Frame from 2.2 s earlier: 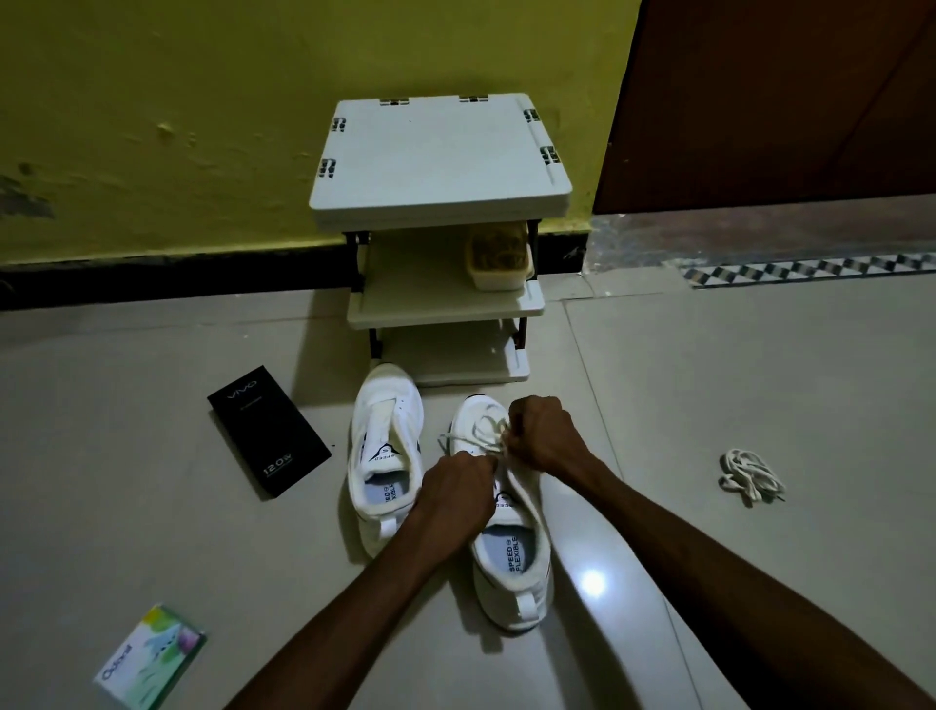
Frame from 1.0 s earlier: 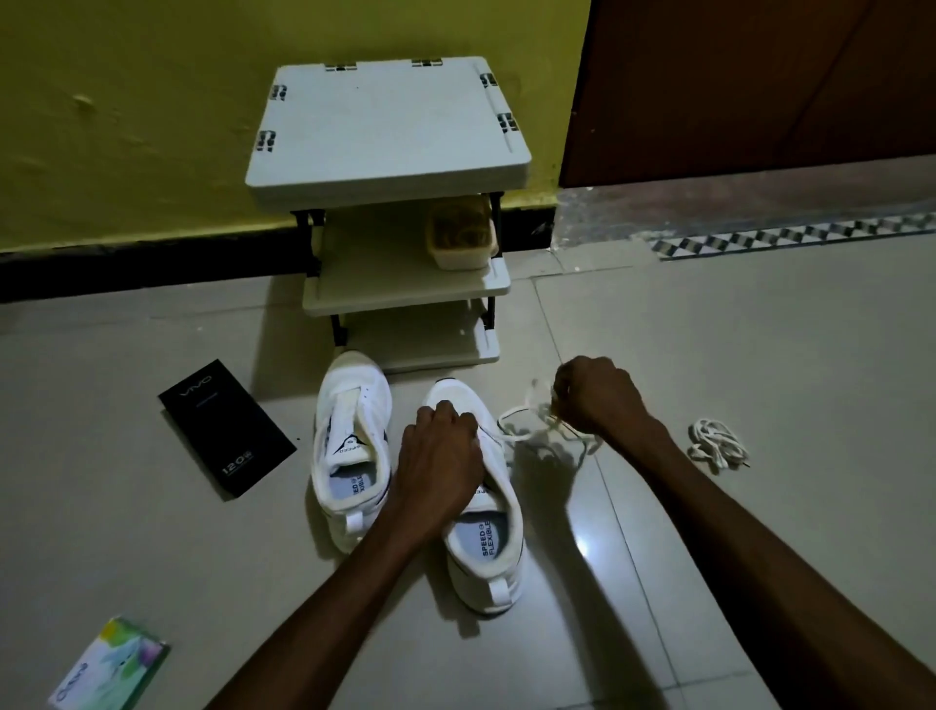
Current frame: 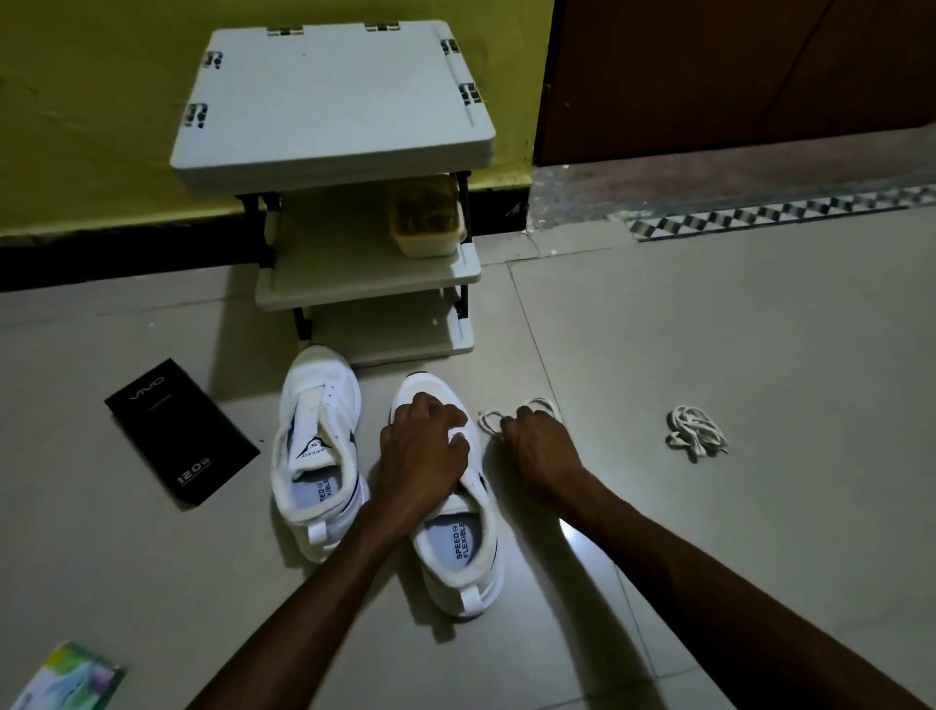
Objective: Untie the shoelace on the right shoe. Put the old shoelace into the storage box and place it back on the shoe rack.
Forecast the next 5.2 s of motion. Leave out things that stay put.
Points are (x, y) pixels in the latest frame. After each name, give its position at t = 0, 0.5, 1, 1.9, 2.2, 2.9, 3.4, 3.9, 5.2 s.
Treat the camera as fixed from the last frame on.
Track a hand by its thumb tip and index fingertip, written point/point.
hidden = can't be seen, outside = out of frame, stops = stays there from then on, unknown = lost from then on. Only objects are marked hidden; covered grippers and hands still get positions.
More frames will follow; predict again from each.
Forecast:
white sneaker: (448, 495) (445, 496) (463, 495) (455, 444) stops
white sneaker: (317, 449) (317, 449) (317, 449) (357, 467) (362, 463) (366, 449) stops
white shoelace: (518, 417) (664, 423) (695, 445) stops
small white plastic box: (427, 223) (427, 223) (427, 223) (427, 223) (427, 223) (427, 223) (432, 243) (540, 432) (537, 400)
clear lid with beige rim: (426, 209) (426, 209) (426, 209) (426, 209) (426, 209) (426, 209) (432, 236) (540, 428) (568, 406)
left hand: (457, 429)/(462, 410) (487, 430)/(489, 418) (420, 423)/(423, 410) (393, 455)/(365, 403) (394, 447)/(367, 401) (367, 235)/(363, 235) (407, 234)/(383, 229) (535, 386)/(541, 383) (533, 335)/(560, 372)
right hand: (516, 431)/(512, 427) (687, 444)/(679, 439) (491, 458)/(488, 430) (416, 449)/(454, 388) (419, 431)/(453, 386) (453, 235)/(467, 244) (482, 260)/(474, 256) (550, 405)/(570, 376) (614, 380)/(622, 367)

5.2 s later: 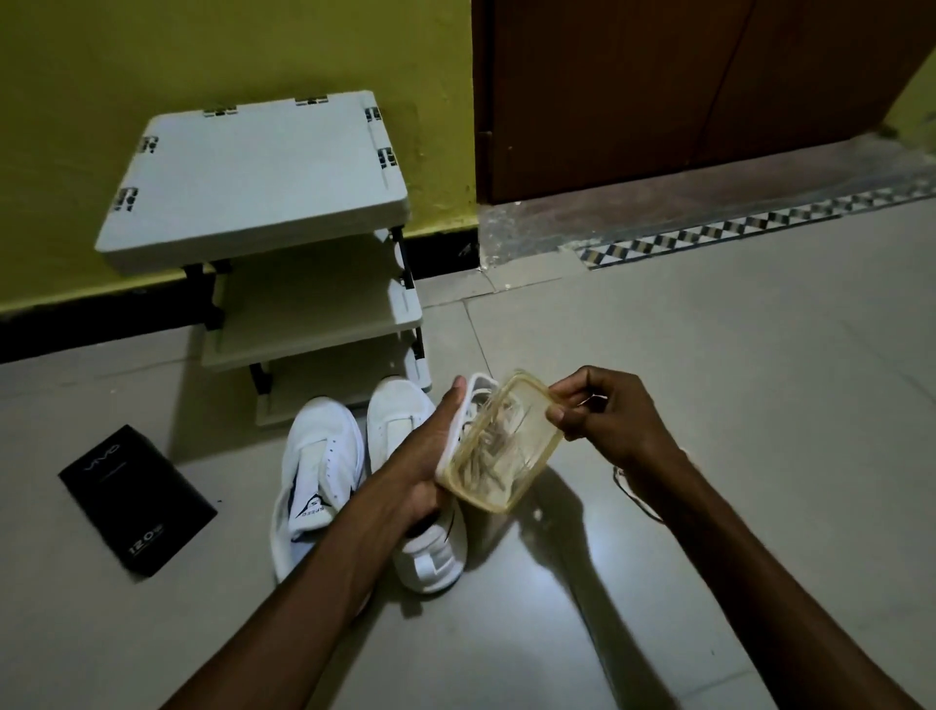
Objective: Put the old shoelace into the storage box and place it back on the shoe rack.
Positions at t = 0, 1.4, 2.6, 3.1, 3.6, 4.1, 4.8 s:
white shoelace: (632, 490) (632, 490) (601, 468) (532, 452) (452, 444) (474, 461) hidden
white shoelace: (655, 452) (655, 452) (607, 473) (527, 454) (460, 446) (482, 457) hidden
small white plastic box: (480, 438) (498, 437) (500, 427) (513, 448) (461, 437) (481, 444) (442, 448)
clear lid with beige rim: (505, 442) (560, 568) (560, 568) (560, 568) (560, 568) (535, 538) (444, 453)
off-white shoelace: hidden (503, 449) (519, 416) stops
off-white shoelace: hidden (506, 454) (522, 419) stops
left hand: (466, 376)/(501, 408) (483, 384)/(506, 412) (473, 377)/(501, 398) (500, 385)/(530, 417) (417, 400)/(471, 399) (441, 400)/(493, 412) (404, 403)/(451, 410)
right hand: (546, 413)/(551, 400) (485, 470)/(481, 451) (620, 483)/(611, 465) (530, 446)/(530, 440) (532, 416)/(526, 414) (530, 550)/(561, 527) (451, 409)/(437, 427)

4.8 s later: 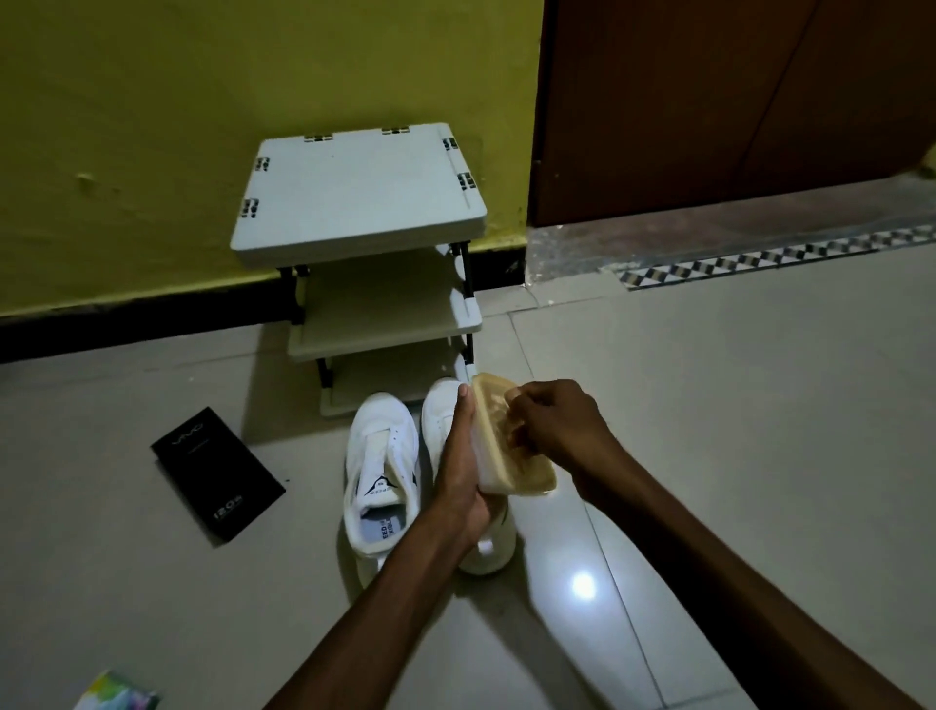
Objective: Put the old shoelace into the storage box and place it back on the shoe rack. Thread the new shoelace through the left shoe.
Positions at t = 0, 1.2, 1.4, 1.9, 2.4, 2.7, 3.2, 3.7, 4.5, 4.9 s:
white sneaker: (382, 486) (382, 486) (382, 486) (382, 486) (382, 486) (379, 500) (385, 585) stops
small white plastic box: (500, 438) (440, 408) (438, 360) (422, 292) (428, 284) stops
clear lid with beige rim: (513, 435) (437, 404) (437, 354) (420, 282) (427, 272) stops
left hand: (471, 393)/(508, 405) (390, 346)/(415, 382) (382, 325)/(382, 345) (371, 331)/(381, 320) (363, 395)/(371, 384) (353, 478)/(364, 460) (359, 528)/(364, 528) (535, 436)/(542, 436) (589, 388)/(591, 379) (571, 337)/(581, 336)
right hand: (517, 399)/(503, 415) (480, 352)/(456, 389) (481, 341)/(476, 360) (436, 307)/(440, 308) (412, 402)/(408, 401) (381, 467)/(385, 461) (383, 543)/(385, 524) (591, 459)/(584, 455) (599, 377)/(602, 383) (585, 362)/(571, 370)

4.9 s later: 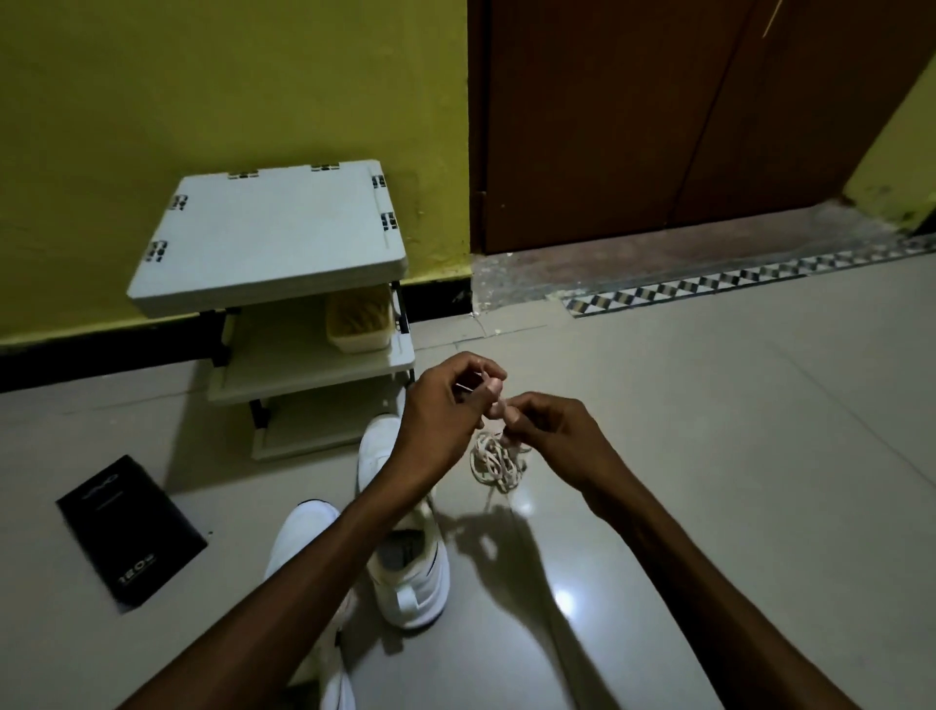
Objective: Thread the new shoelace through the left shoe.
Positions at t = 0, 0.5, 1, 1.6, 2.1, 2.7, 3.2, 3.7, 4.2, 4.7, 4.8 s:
off-white shoelace: (497, 454) (469, 464) (480, 474) (444, 452) (481, 500) (407, 447) (474, 454) (449, 455) (431, 518) (334, 484) (319, 489)
off-white shoelace: (497, 463) (493, 474) (492, 468) (487, 474) (495, 509) (502, 504) (488, 506) (501, 544) stops
left hand: (490, 380)/(500, 379) (378, 397)/(386, 401) (463, 483)/(474, 457) (361, 415)/(364, 410) (483, 479)/(488, 467) (332, 420)/(340, 414) (460, 441)/(465, 444) (372, 398)/(377, 389) (436, 450)/(444, 450) (324, 464)/(331, 455) (304, 475)/(308, 460)
right hand: (503, 407)/(492, 414) (484, 464)/(491, 498) (518, 484)/(521, 513) (524, 476)/(522, 503) (488, 465)/(492, 497) (548, 474)/(537, 500) (502, 452)/(497, 482) (572, 478)/(558, 493) (483, 454)/(475, 451) (364, 458)/(361, 459) (344, 453)/(345, 449)

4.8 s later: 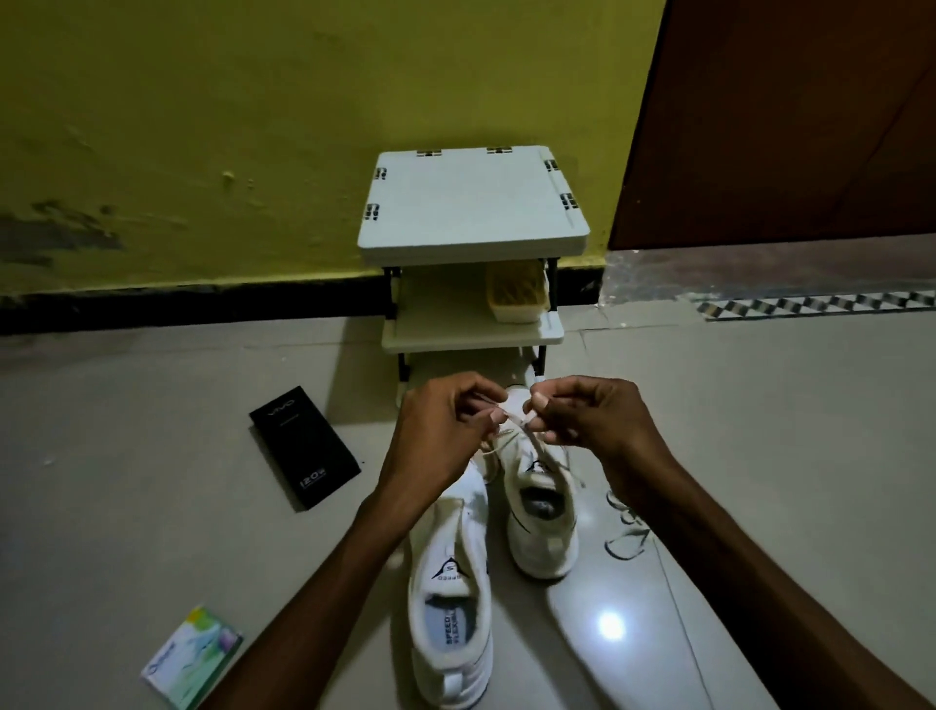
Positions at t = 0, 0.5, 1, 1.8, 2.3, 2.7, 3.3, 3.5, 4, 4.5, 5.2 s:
off-white shoelace: (518, 426) (461, 427) (460, 433) (430, 400) (475, 447) (446, 409) (431, 448) (474, 443) (483, 447) (467, 428) (473, 456)
left hand: (498, 414)/(506, 401) (451, 413)/(451, 403) (439, 414)/(447, 410) (318, 357)/(325, 352) (471, 438)/(476, 434) (412, 409)/(423, 400) (376, 419)/(378, 410) (471, 442)/(475, 437) (479, 435)/(481, 436) (440, 409)/(450, 414) (461, 392)/(465, 391)
right hand: (538, 400)/(534, 398) (466, 406)/(479, 394) (471, 402)/(470, 396) (510, 425)/(508, 456) (483, 413)/(484, 439) (478, 412)/(479, 439) (496, 426)/(503, 454) (505, 428)/(499, 448) (506, 430)/(502, 448) (513, 425)/(507, 461) (462, 434)/(450, 428)

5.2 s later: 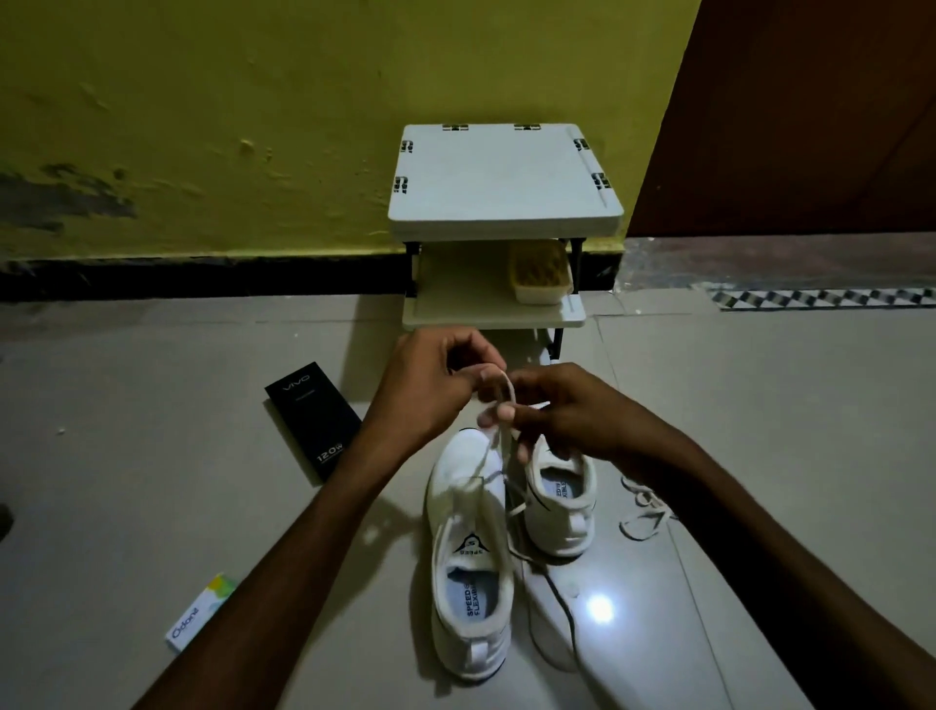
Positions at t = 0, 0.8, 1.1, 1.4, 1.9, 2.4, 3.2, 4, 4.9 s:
off-white shoelace: (507, 432) (500, 468) (504, 513) (514, 547) (460, 485) (460, 485) (458, 485) (450, 491) (440, 474)
left hand: (496, 367)/(502, 366) (485, 414)/(495, 411) (464, 510)/(450, 486) (441, 505)/(450, 493) (439, 509)/(448, 491) (430, 516)/(448, 493) (444, 509)/(451, 498) (432, 478)/(437, 485) (440, 434)/(440, 465)
right hand: (498, 409)/(483, 403) (491, 427)/(495, 440) (480, 472)/(487, 479) (477, 492)/(490, 497) (460, 498)/(471, 500) (462, 492)/(469, 496) (462, 491)/(467, 501) (450, 517)/(473, 536) (454, 519)/(473, 542)

